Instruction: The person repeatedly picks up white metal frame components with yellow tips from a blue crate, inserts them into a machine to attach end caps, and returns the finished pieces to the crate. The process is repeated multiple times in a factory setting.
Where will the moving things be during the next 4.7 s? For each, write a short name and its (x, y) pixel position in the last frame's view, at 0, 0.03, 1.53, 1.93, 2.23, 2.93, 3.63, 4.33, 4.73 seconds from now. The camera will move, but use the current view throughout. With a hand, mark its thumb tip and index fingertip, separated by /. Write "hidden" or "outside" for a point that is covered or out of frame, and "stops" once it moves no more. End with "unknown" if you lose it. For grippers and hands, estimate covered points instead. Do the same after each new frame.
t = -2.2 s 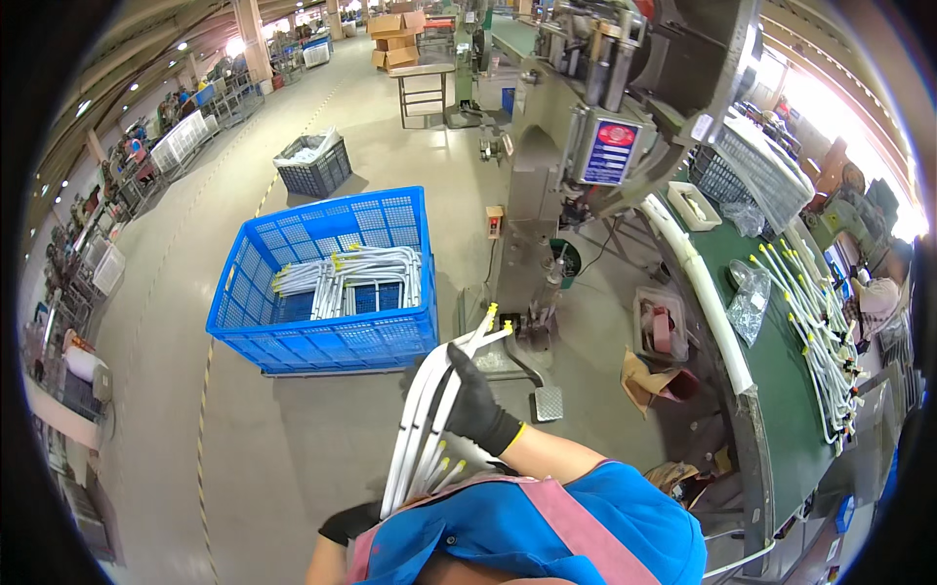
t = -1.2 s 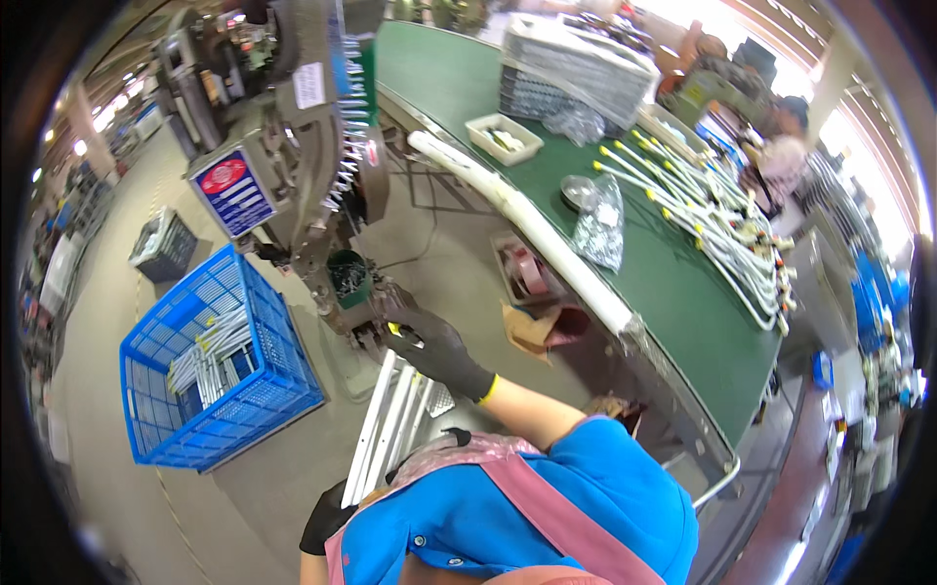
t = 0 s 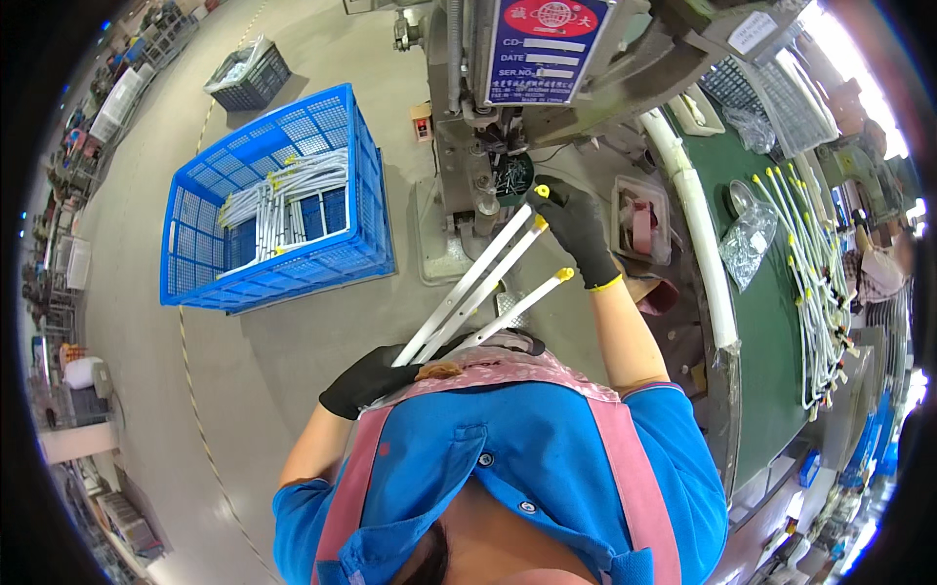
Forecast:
bundle of white U-shaped metal tubes with yellow tips: (466, 304) (465, 304) (438, 306) (440, 300) (439, 298) (436, 306) (430, 297) (414, 291) (411, 303)
left hand: (419, 372)/(425, 359) (420, 371)/(426, 358) (401, 361)/(413, 353) (402, 363)/(413, 356) (399, 362)/(411, 351) (400, 370)/(405, 363) (388, 365)/(392, 361) (379, 356)/(389, 358) (381, 382)/(388, 367)
right hand: (534, 199)/(537, 186) (533, 194)/(536, 182) (501, 209)/(507, 209) (499, 206)/(504, 205) (503, 195)/(508, 195) (472, 203)/(472, 197) (484, 182)/(491, 177) (467, 161)/(472, 153) (466, 168)/(476, 156)

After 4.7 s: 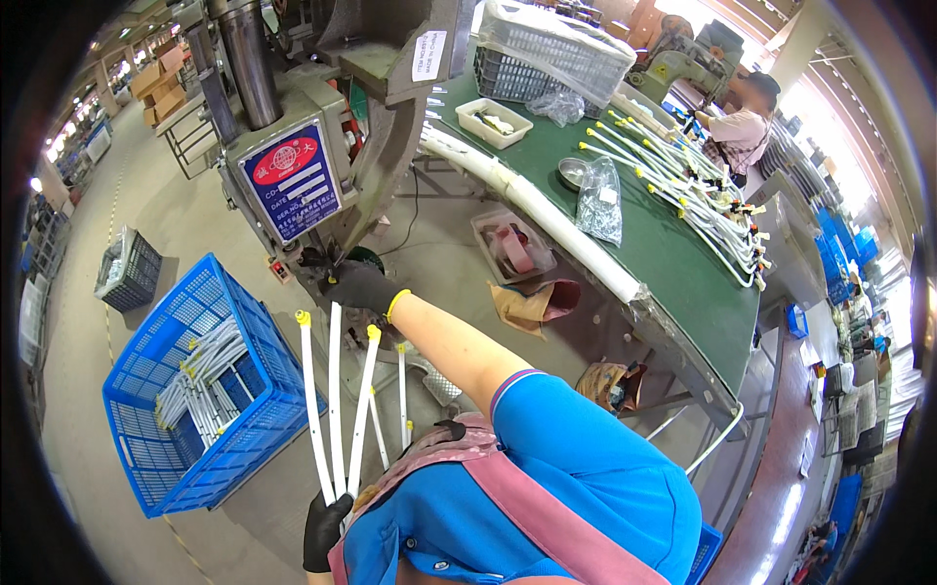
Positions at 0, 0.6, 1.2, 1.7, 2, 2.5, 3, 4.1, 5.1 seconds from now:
left hand: (347, 500)/(348, 485) (337, 504)/(343, 491) (348, 499)/(353, 482) (357, 498)/(358, 479) (368, 503)/(367, 480) (364, 500)/(365, 482) (343, 490)/(344, 477) (338, 486)/(340, 481) (349, 495)/(351, 492)
right hand: (322, 291)/(328, 276) (323, 284)/(332, 273) (340, 287)/(339, 278) (354, 302)/(357, 299) (378, 319)/(378, 317) (367, 306)/(367, 298) (335, 281)/(331, 273) (338, 294)/(342, 288) (393, 380)/(393, 378)

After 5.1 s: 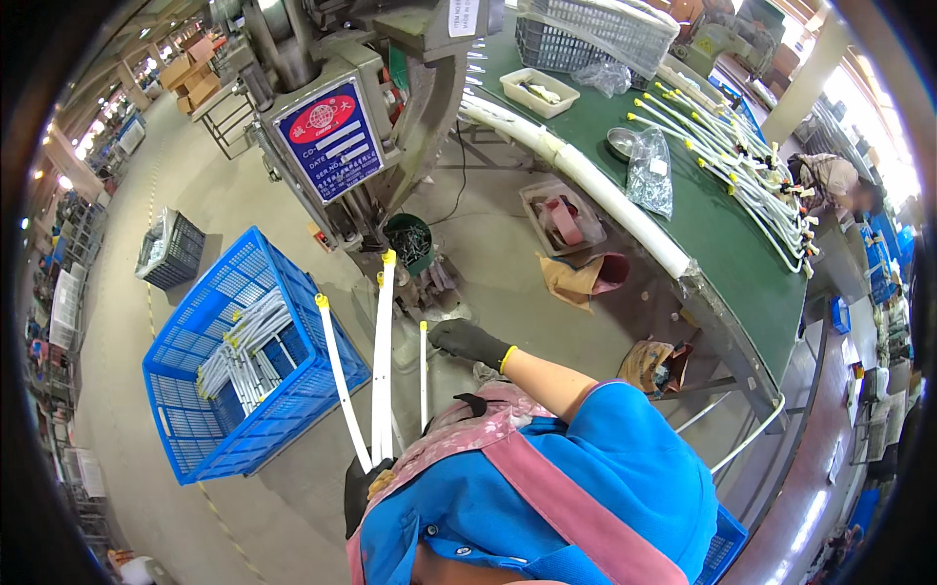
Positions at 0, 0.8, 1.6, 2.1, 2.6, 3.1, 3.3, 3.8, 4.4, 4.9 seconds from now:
bundle of white U-shaped metal tubes with yellow tips: (381, 398) (356, 352) (450, 345) (465, 308) (412, 346) (407, 375) (408, 359) (412, 380) stops
left hand: (385, 462)/(387, 460) (328, 379)/(331, 323) (347, 474)/(350, 418) (394, 395)/(377, 372) (419, 416)/(421, 387) (405, 448)/(405, 427) (409, 453)/(405, 426) (425, 464)/(422, 443) (414, 458)/(414, 439) (406, 453)/(407, 438)
right hand: (437, 347)/(437, 346) (470, 427)/(447, 429) (542, 202)/(490, 209) (409, 377)/(402, 384) (435, 439)/(420, 443) (421, 280)/(421, 252) (415, 264)/(412, 244) (397, 250)/(393, 240) stops

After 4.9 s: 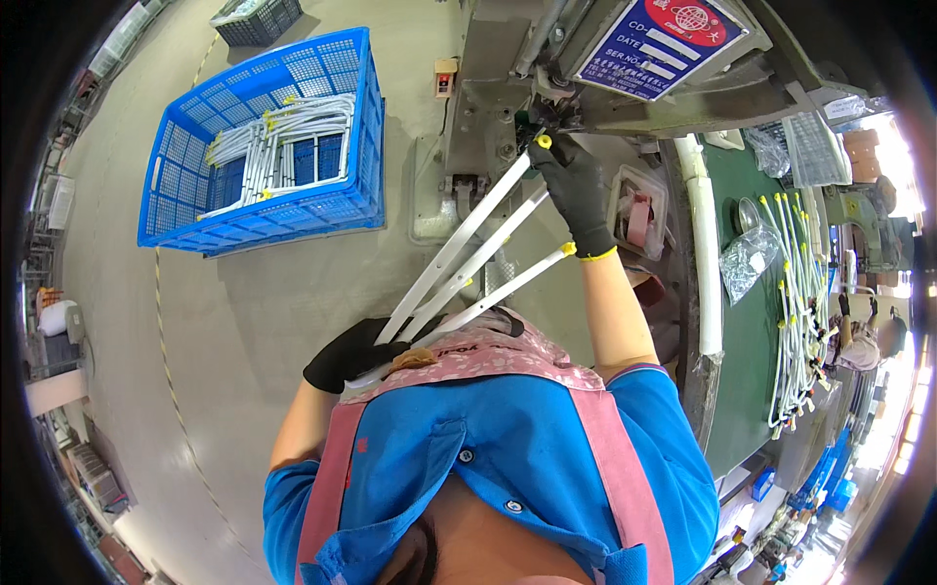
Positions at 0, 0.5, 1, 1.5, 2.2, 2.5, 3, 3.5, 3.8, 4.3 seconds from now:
bundle of white U-shaped metal tubes with yellow tips: (457, 281) (444, 282) (448, 279) (451, 272) (439, 274) (436, 276) (432, 278) (437, 277) (422, 260) (420, 267)
left hand: (403, 348)/(409, 330) (393, 351)/(398, 334) (403, 346)/(412, 330) (405, 345)/(415, 329) (407, 336)/(416, 329) (401, 343)/(411, 336) (396, 361)/(404, 343) (393, 368)/(401, 348) (381, 351)/(388, 337) (382, 343)/(389, 334)
right hand: (533, 151)/(536, 140) (523, 152)/(528, 148) (533, 179)/(528, 177) (536, 170)/(531, 168) (529, 141)/(530, 124) (526, 142)/(530, 127) (521, 185)/(520, 178) (536, 179)/(533, 172) (520, 143)/(519, 128) (517, 147)/(524, 132)

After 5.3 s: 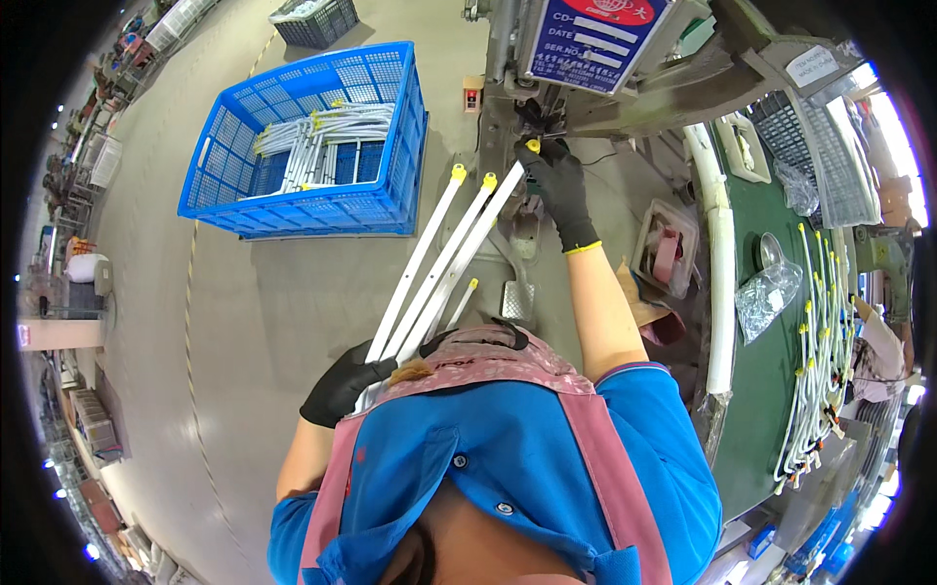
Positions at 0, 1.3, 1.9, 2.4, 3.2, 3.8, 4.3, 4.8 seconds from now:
bundle of white U-shaped metal tubes with yellow tips: (433, 281) (408, 279) (407, 264) (421, 282) (413, 272) (414, 280) stops
left hand: (394, 365)/(404, 347) (373, 350)/(381, 339) (373, 339)/(377, 330) (389, 358)/(392, 348) (391, 357)/(392, 344) (381, 359)/(393, 343) (376, 357)/(385, 344) (378, 356)/(382, 347)
right hand: (521, 152)/(522, 148) (503, 160)/(508, 139) (507, 151)/(512, 131) (545, 170)/(535, 167) (527, 162)/(526, 150) (514, 152)/(513, 147) (513, 156)/(515, 154) (507, 168)/(508, 172)

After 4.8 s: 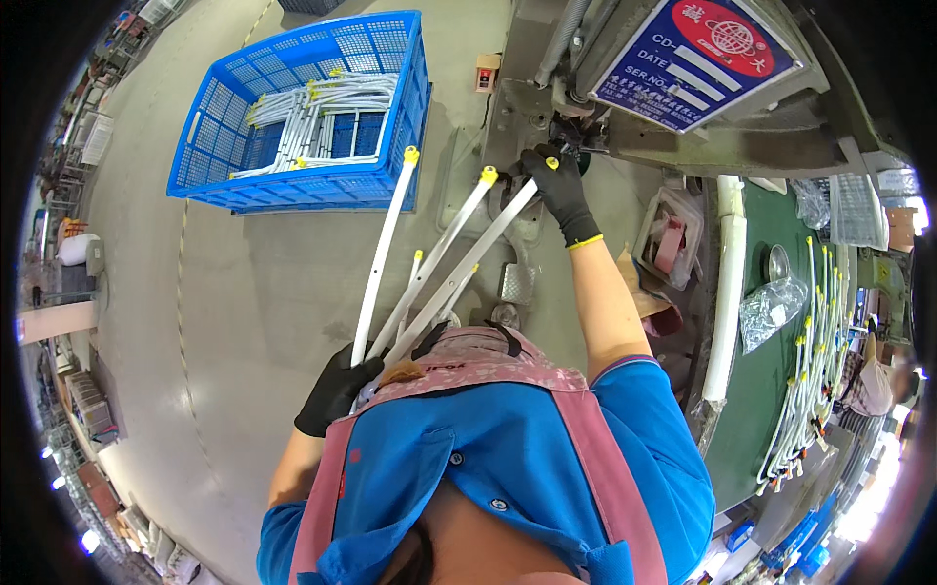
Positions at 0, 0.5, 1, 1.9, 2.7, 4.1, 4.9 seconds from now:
bundle of white U-shaped metal tubes with yellow tips: (414, 288) (440, 268) (439, 260) (370, 273) (466, 496) (473, 539) hidden
left hand: (381, 363)/(384, 351) (399, 357)/(401, 345) (401, 353)/(401, 341) (394, 387)/(385, 340) outside (498, 486)/(496, 486) (371, 398)/(368, 397)
right hand: (524, 162)/(523, 165) (545, 203)/(548, 192) (541, 237)/(534, 235) (486, 293)/(475, 293) (516, 506)/(499, 501) (452, 507)/(447, 497) (439, 293)/(441, 291)

